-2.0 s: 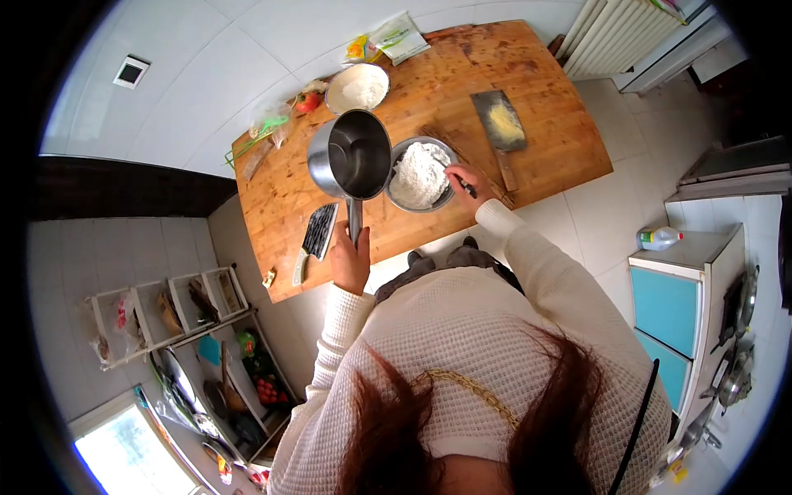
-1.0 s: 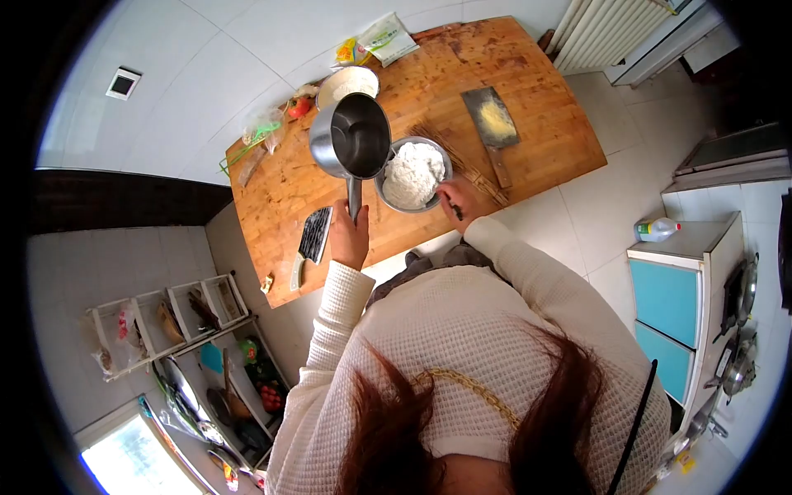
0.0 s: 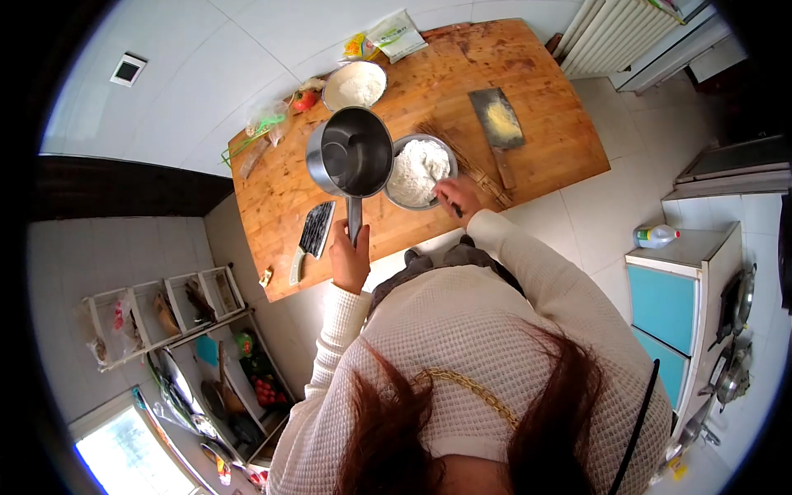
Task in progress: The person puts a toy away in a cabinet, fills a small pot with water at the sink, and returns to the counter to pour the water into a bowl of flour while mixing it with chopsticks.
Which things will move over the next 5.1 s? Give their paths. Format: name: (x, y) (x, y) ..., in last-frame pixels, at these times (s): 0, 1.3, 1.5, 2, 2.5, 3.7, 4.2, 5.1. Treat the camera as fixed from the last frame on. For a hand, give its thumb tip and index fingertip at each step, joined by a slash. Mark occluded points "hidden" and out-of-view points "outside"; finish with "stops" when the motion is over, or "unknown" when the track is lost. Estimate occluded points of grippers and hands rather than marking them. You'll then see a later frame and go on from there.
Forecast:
small steel saucepan: (351, 155) (349, 174) (354, 175) (372, 174) (363, 172) (350, 167) stops
pair of black chopsticks: (449, 200) (441, 219) (460, 195) (452, 219) (437, 219) (439, 211) (426, 208) (456, 195)
left hand: (365, 226)/(352, 223) (364, 248)/(353, 246) (367, 250)/(355, 247) (380, 249)/(367, 243) (374, 247)/(361, 244) (365, 239)/(352, 236) stops
right hand: (440, 197)/(436, 192) (433, 219)/(429, 213) (455, 192)/(450, 187) (445, 210)/(442, 205) (435, 215)/(432, 210) (435, 208)/(433, 205) (421, 212)/(418, 207) (449, 191)/(445, 186)

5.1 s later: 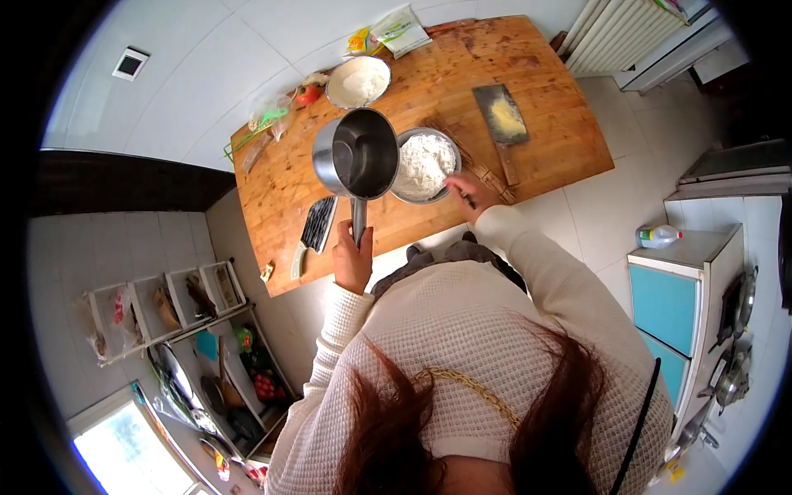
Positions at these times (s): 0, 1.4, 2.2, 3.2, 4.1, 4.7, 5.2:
small steel saucepan: (356, 156) (356, 146) (351, 153) (339, 162) (333, 164) (343, 167) (351, 175)
pair of black chopsticks: (459, 191) (454, 181) (451, 182) (426, 182) (447, 165) (450, 182) (431, 189)
left hand: (370, 228)/(356, 224) (368, 218)/(354, 215) (362, 224)/(349, 222) (358, 232)/(345, 230) (352, 235)/(341, 234) (361, 237)/(349, 236) (367, 246)/(354, 243)
right hand: (452, 186)/(448, 181) (449, 179)/(446, 173) (441, 180)/(438, 175) (417, 185)/(414, 179) (438, 166)/(432, 163) (443, 181)/(437, 176) (425, 184)/(419, 181)

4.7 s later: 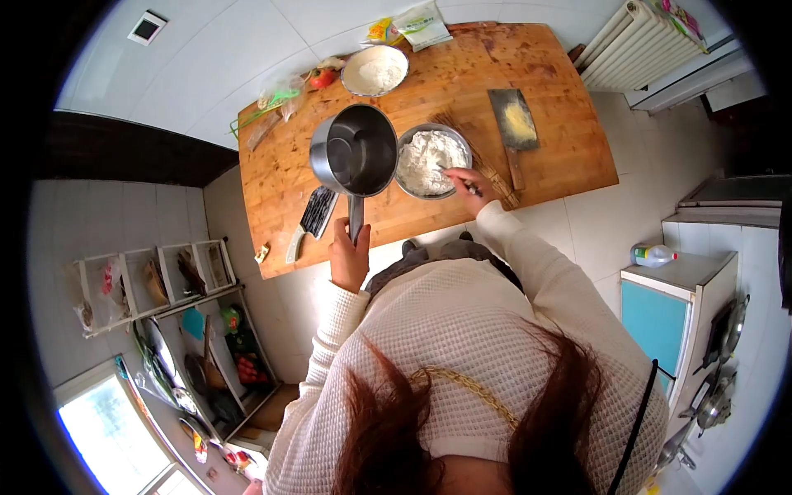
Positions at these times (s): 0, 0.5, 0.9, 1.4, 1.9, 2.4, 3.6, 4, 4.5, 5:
small steel saucepan: (355, 152) (362, 162) (374, 165) (359, 159) (361, 159) (359, 155) (357, 155) (360, 157) (368, 159) (389, 161)
pair of black chopsticks: (459, 179) (440, 184) (472, 191) (484, 179) (460, 174) (447, 171) (445, 204) (485, 183) (481, 174) (476, 190)
left hand: (366, 225)/(354, 224) (371, 235)/(358, 231) (380, 239)/(366, 230) (369, 230)/(356, 227) (369, 233)/(356, 228) (370, 227)/(355, 221) (367, 228)/(355, 224) (370, 230)/(357, 226) (375, 235)/(361, 229) (390, 236)/(376, 227)
right hand: (453, 177)/(448, 172) (435, 178)/(429, 175) (468, 185)/(463, 181) (481, 174)/(475, 167) (450, 174)/(444, 169) (443, 169)/(436, 163) (438, 201)/(432, 195) (476, 177)/(471, 171) (473, 170)/(467, 165) (464, 187)/(457, 181)

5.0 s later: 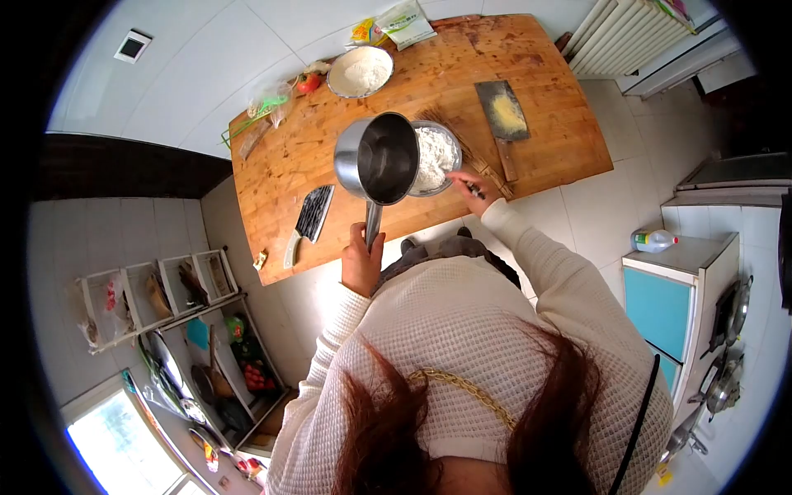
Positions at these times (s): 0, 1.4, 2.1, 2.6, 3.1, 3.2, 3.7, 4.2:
small steel saucepan: (377, 161) (349, 158) (331, 171) (323, 176) (311, 172) (310, 171) (293, 166) (293, 166)
steel mixing bowl of flour: (432, 158) (432, 158) (432, 158) (432, 158) (432, 158) (432, 158) (423, 160) (400, 136)
pair of black chopsticks: (467, 184) (427, 186) (449, 156) (451, 149) (448, 162) (446, 162) (445, 116) (462, 128)
left hand: (381, 235)/(367, 227) (359, 231)/(347, 228) (356, 229)/(350, 232) (348, 218)/(349, 225) (352, 207)/(354, 212) (355, 208)/(354, 212) (416, 189)/(405, 181) (379, 172)/(387, 153)
right hand: (454, 182)/(446, 176) (420, 186)/(413, 181) (440, 157)/(433, 153) (444, 147)/(438, 145) (438, 157)/(434, 156) (430, 162)/(430, 162) (431, 115)/(429, 118) (445, 131)/(440, 124)

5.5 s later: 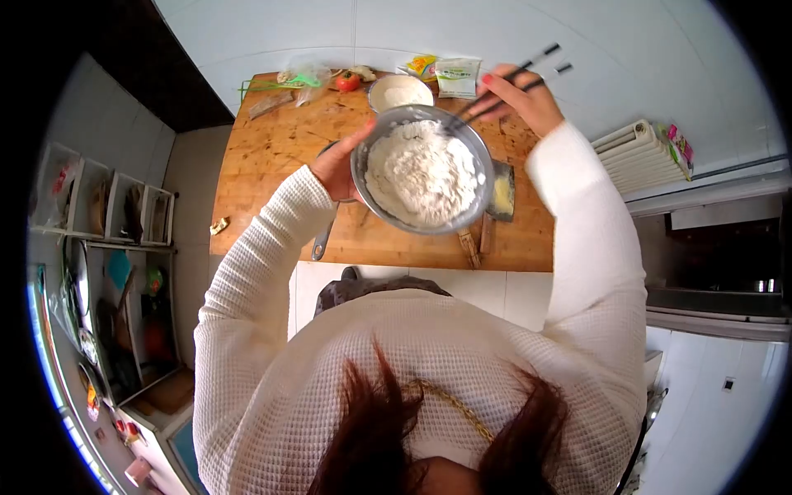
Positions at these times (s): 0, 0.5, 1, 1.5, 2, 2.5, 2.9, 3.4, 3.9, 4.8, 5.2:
steel mixing bowl of flour: (422, 170) (413, 159) (408, 154) (407, 182) (402, 197) (391, 190) (387, 187) (385, 180) (387, 197) (402, 201) (401, 194)
pair of black chopsticks: (507, 90) (510, 110) (485, 120) (447, 128) (467, 113) (476, 151) (468, 168) (488, 137) (491, 128) (460, 137) (473, 143)
left hand: (366, 117)/(396, 134) (362, 115)/(390, 128) (357, 110)/(388, 127) (360, 141)/(385, 149) (361, 148)/(380, 155) (348, 146)/(370, 154) (344, 142)/(369, 151) (332, 141)/(359, 149) (337, 152)/(361, 158) (355, 159)/(380, 167) (350, 155)/(374, 164)
right hand: (487, 76)/(481, 87) (487, 100)/(480, 110) (453, 121)/(449, 131) (423, 129)/(418, 136) (443, 112)/(438, 119) (449, 153)/(446, 161) (435, 182)/(431, 183) (463, 139)/(458, 143) (470, 122)/(461, 126) (438, 131)/(431, 137) (455, 135)/(446, 140)

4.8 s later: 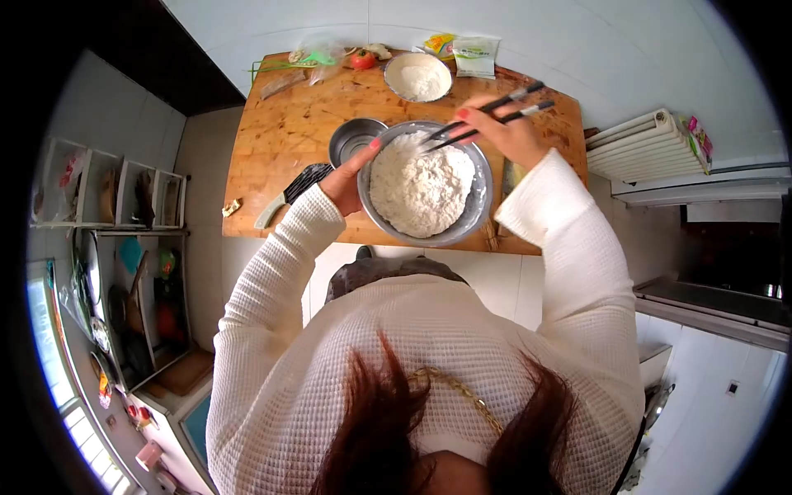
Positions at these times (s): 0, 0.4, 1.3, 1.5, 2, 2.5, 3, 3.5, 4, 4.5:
steel mixing bowl of flour: (424, 183) (423, 176) (413, 157) (426, 179) (409, 169) (420, 177) (431, 197) (428, 188) (421, 182) (419, 173)
pair of black chopsticks: (486, 119) (499, 126) (501, 202) (475, 204) (481, 215) (503, 172) (499, 140) (482, 169) (515, 176) (492, 187)
left hand: (375, 139)/(401, 147) (370, 136)/(394, 144) (360, 147)/(375, 145) (376, 151)/(395, 154) (353, 152)/(378, 156) (364, 153)/(386, 157) (382, 161)/(401, 164) (374, 159)/(397, 162) (367, 151)/(392, 153) (367, 149)/(388, 156)
right hand: (464, 112)/(455, 118) (481, 117)/(471, 122) (479, 194)/(476, 186) (449, 207)/(442, 199) (458, 217)/(455, 207) (491, 162)/(480, 160) (487, 127)/(475, 128) (462, 166)/(455, 161) (499, 165)/(489, 161) (472, 175)/(467, 173)

